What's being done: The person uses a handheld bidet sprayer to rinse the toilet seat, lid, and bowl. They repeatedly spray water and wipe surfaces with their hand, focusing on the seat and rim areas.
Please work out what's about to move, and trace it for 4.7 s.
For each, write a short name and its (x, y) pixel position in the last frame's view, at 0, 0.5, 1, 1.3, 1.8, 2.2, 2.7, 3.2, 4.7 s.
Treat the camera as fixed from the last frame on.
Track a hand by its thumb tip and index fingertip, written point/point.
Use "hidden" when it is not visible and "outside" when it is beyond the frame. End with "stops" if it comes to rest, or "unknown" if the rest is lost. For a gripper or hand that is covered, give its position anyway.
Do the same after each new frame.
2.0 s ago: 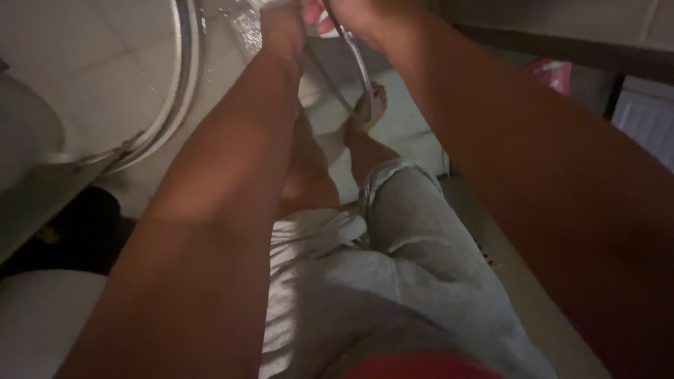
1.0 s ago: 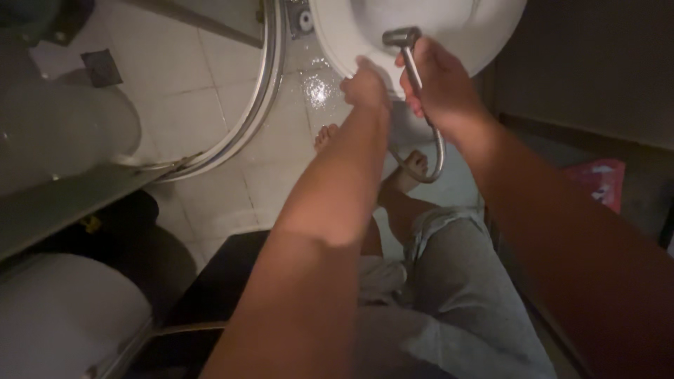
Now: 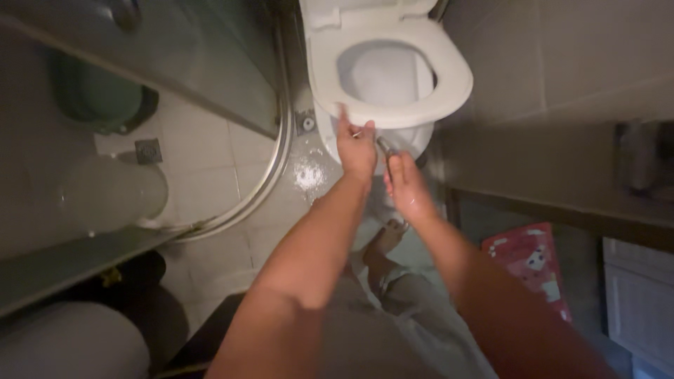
chrome handheld bidet sprayer: (388, 152) (410, 131) (435, 90) (441, 65) (443, 48) (451, 58) (439, 69) (460, 32) outside
white toilet seat: (388, 72) (451, 10) outside outside outside outside outside outside outside
left hand: (370, 126)/(344, 109) (388, 105)/(393, 86) (400, 54)/(433, 17) (398, 29)/outside outside outside outside outside outside
right hand: (392, 158)/(385, 165) (412, 141)/(405, 146) (443, 103)/(425, 106) (449, 74)/(427, 80) (442, 69)/(430, 68) (446, 73)/(440, 68) (444, 85)/(438, 71) (470, 55)/(457, 39) outside

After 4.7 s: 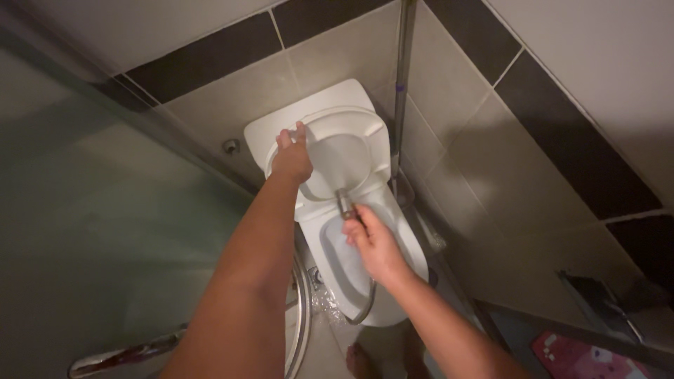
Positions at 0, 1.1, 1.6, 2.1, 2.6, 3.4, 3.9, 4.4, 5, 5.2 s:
chrome handheld bidet sprayer: (348, 210) (349, 196) (328, 184) (333, 207) (309, 204) (302, 216) (312, 245) (301, 242) (326, 260) (337, 257)
left hand: (298, 162)/(298, 121) (332, 168)/(329, 154) (329, 194)/(338, 192) (331, 215)/(344, 213) (312, 217)/(313, 210) (281, 223)/(295, 221) (297, 192)/(302, 183) (264, 220)/(269, 218) (288, 241)/(297, 244) (303, 235)/(309, 236)
right hand: (349, 220)/(346, 216) (349, 209)/(346, 207) (342, 188)/(335, 187) (316, 160)/(305, 155) (311, 209)/(302, 212) (302, 226)/(296, 226) (313, 256)/(310, 254) (310, 255)/(306, 245) (332, 270)/(331, 259) (342, 267)/(341, 257)

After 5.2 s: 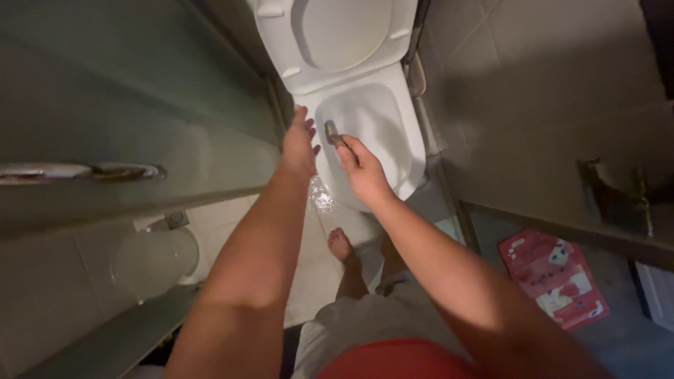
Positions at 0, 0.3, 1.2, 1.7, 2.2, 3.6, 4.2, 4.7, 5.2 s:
chrome handheld bidet sprayer: (335, 138) (373, 127) (401, 85) (386, 64) (418, 75) (342, 95) (335, 117) (342, 156) (349, 190)
left hand: (297, 107)/(304, 110) (324, 105)/(330, 107) (356, 72)/(365, 74) (356, 56)/(369, 59) (371, 45)/(382, 48) (298, 156)/(291, 149) (306, 145)/(305, 136) (305, 168)/(303, 158) (314, 192)/(314, 182)
right hand: (339, 150)/(338, 139) (377, 141)/(376, 131) (403, 103)/(399, 90) (395, 91)/(395, 70) (421, 89)/(416, 80) (347, 98)/(340, 99) (341, 123)/(335, 122) (348, 161)/(342, 160) (353, 196)/(349, 195)

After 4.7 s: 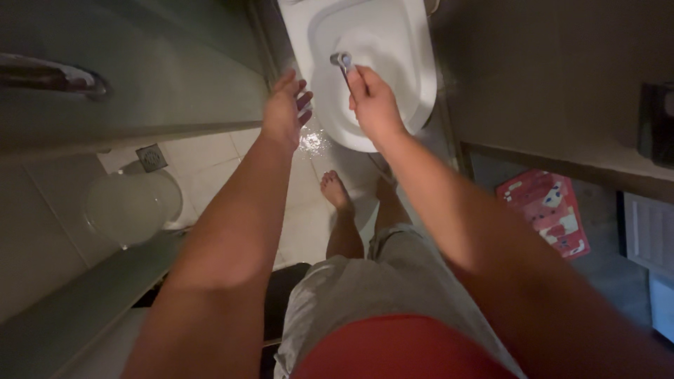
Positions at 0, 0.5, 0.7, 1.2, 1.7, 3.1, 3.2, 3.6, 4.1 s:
chrome handheld bidet sprayer: (343, 66) (351, 113) (354, 133) (360, 154) (368, 167) (418, 157) (418, 155) (426, 134) (425, 99)
left hand: (296, 83)/(293, 71) (308, 115)/(308, 103) (315, 128)/(314, 115) (331, 140)/(331, 127) (347, 138)/(348, 126) (411, 132)/(413, 122) (411, 129)/(413, 120) (410, 107)/(413, 99) (402, 72)/(405, 64)
right hand: (352, 74)/(344, 72) (356, 120)/(350, 119) (361, 142)/(355, 139) (363, 160)/(362, 155) (370, 172)/(369, 164) (417, 169)/(417, 160) (419, 167)/(419, 158) (425, 148)/(424, 135) (427, 109)/(425, 99)

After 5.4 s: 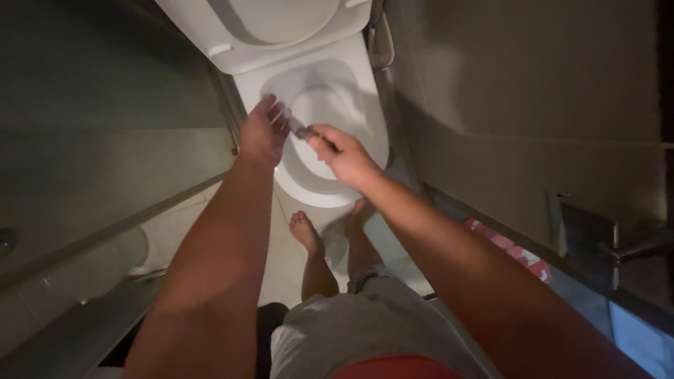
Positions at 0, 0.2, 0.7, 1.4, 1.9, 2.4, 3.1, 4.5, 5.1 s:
chrome handheld bidet sprayer: (300, 131) (301, 123) (281, 112) (296, 123) (300, 155) (294, 155) (303, 130) (276, 139) (281, 168)
left hand: (268, 100)/(275, 98) (265, 89)/(273, 89) (259, 102)/(268, 101) (288, 127)/(310, 121) (290, 157)/(315, 161) (293, 163)/(294, 162) (255, 133)/(279, 126) (283, 116)/(285, 115) (276, 132)/(279, 130)
right hand: (311, 142)/(308, 132) (309, 134)/(302, 126) (291, 114)/(285, 117) (319, 112)/(312, 111) (305, 108)/(299, 109) (301, 156)/(285, 168) (314, 133)/(303, 145) (282, 147)/(283, 151) (283, 171)/(286, 174)

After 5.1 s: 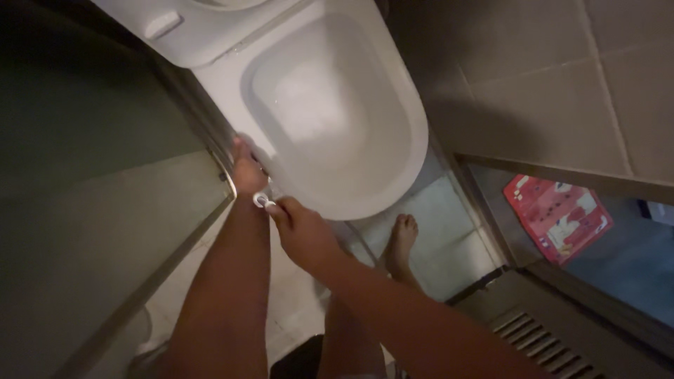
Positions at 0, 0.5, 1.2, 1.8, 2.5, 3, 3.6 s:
chrome handheld bidet sprayer: (264, 202) (294, 242) (305, 250) (333, 255) (370, 229) (383, 202) (349, 153)
left hand: (246, 142)/(251, 138) (270, 186)/(275, 180) (287, 198)/(307, 194) (313, 200)/(328, 202) (341, 173)/(361, 180) (348, 163)/(353, 162) (350, 242)/(342, 215)
right hand: (268, 208)/(273, 207) (299, 246)/(304, 240) (314, 257)/(315, 241) (342, 263)/(341, 249) (377, 236)/(373, 225) (392, 210)/(387, 199) (362, 163)/(355, 150)

